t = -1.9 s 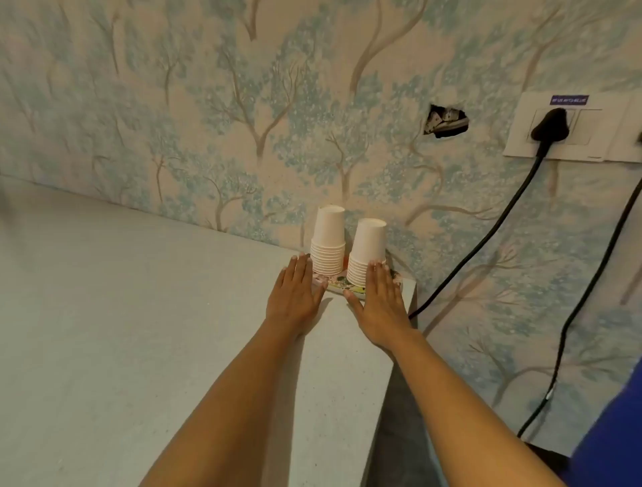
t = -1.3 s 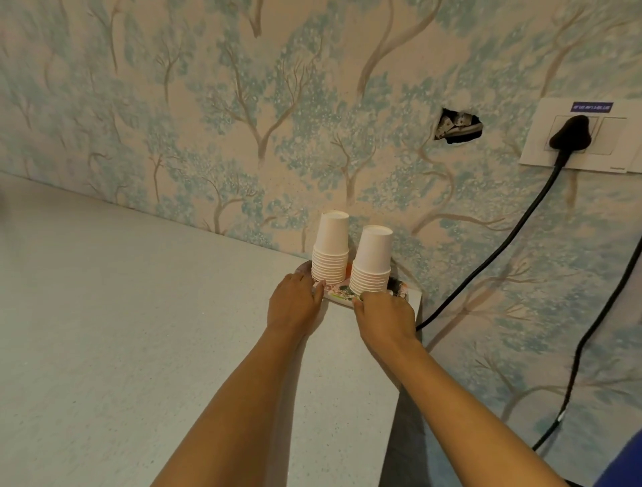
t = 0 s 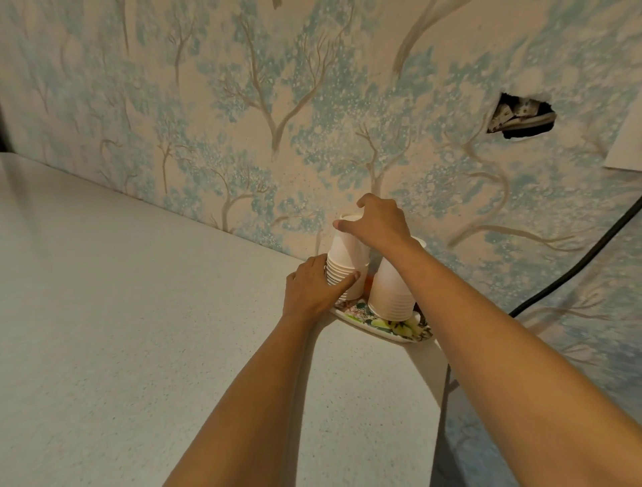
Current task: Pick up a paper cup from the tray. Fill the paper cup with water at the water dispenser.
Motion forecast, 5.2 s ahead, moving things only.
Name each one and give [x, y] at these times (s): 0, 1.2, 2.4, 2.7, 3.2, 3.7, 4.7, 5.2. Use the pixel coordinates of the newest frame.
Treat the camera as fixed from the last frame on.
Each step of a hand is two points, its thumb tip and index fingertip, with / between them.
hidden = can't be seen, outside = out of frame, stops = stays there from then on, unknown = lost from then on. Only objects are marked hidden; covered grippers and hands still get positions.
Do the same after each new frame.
white paper cup: [349, 239] [339, 250] [347, 235] [358, 212] [399, 173] [422, 191] [487, 348] outside
left hand: [358, 270]/[335, 259] [353, 268]/[339, 256] [347, 271]/[336, 259] [357, 268]/[337, 260] [352, 251]/[334, 230] [434, 199]/[402, 168] [623, 438]/[484, 303] unknown
right hand: [333, 221]/[361, 203] [338, 261]/[335, 223] [344, 258]/[347, 226] [342, 222]/[360, 188] [414, 145]/[417, 163] [462, 162]/[430, 185] [515, 447]/[552, 339] unknown

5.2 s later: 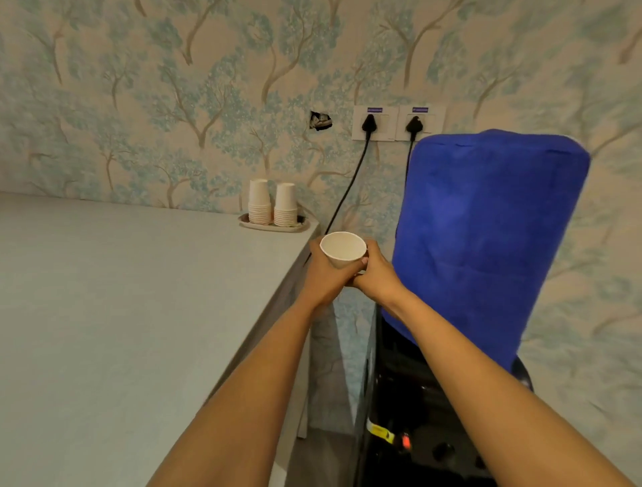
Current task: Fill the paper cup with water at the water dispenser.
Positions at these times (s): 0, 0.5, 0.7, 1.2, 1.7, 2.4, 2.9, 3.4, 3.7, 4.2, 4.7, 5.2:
white paper cup: [343, 255] [443, 334] [471, 375] [457, 459] outside [435, 482] stops
left hand: [365, 261]/[333, 236] [482, 347]/[431, 310] [513, 393]/[463, 349] [485, 483]/[450, 432] outside/[434, 474] outside/[435, 472] stops
right hand: [338, 277]/[354, 244] [444, 362]/[448, 317] [473, 408]/[474, 355] [485, 485]/[472, 454] outside/[457, 465] outside/[455, 459] outside/[454, 452] outside/[454, 454] outside/[454, 453] outside/[453, 452] stops

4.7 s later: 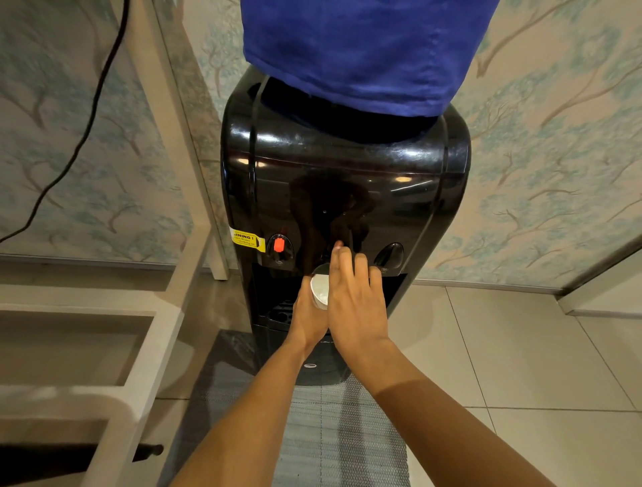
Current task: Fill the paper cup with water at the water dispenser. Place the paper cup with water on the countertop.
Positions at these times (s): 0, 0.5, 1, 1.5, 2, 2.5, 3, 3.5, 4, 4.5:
white paper cup: [322, 290] [321, 291] [322, 291] [322, 292] [327, 294] [319, 310] [277, 303] [193, 213] [45, 3] outside
left hand: [347, 294]/[330, 277] [348, 295]/[328, 276] [347, 294]/[330, 277] [349, 298]/[330, 277] [354, 310]/[331, 278] [340, 330]/[316, 288] [303, 322]/[272, 276] [229, 231]/[187, 180] outside unknown
right hand: [342, 302]/[348, 252] [340, 301]/[347, 250] [341, 301]/[347, 250] [340, 305]/[346, 251] [356, 320]/[349, 260] [329, 345]/[344, 302] [272, 337]/[289, 281] [157, 253]/[206, 183] outside unknown

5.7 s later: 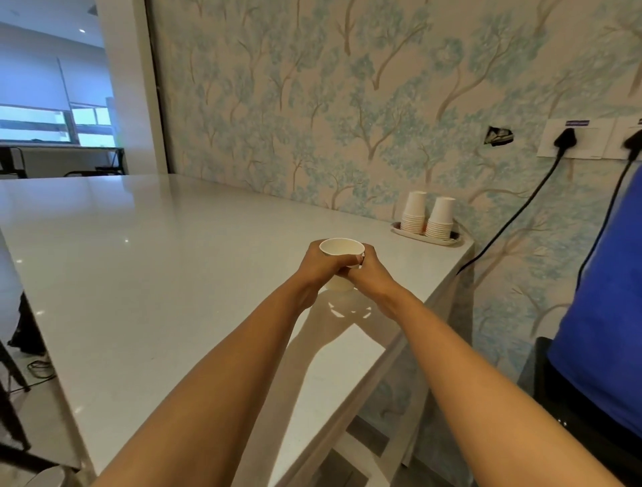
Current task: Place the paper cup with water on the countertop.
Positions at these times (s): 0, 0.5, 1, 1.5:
white paper cup: [341, 261] [334, 271] stops
left hand: [360, 259]/[353, 248] [353, 266]/[340, 255] [343, 269]/[321, 256] [328, 263]/[318, 259]
right hand: [332, 264]/[351, 244] [326, 273]/[343, 254] [330, 277]/[347, 259] [341, 288]/[353, 270]

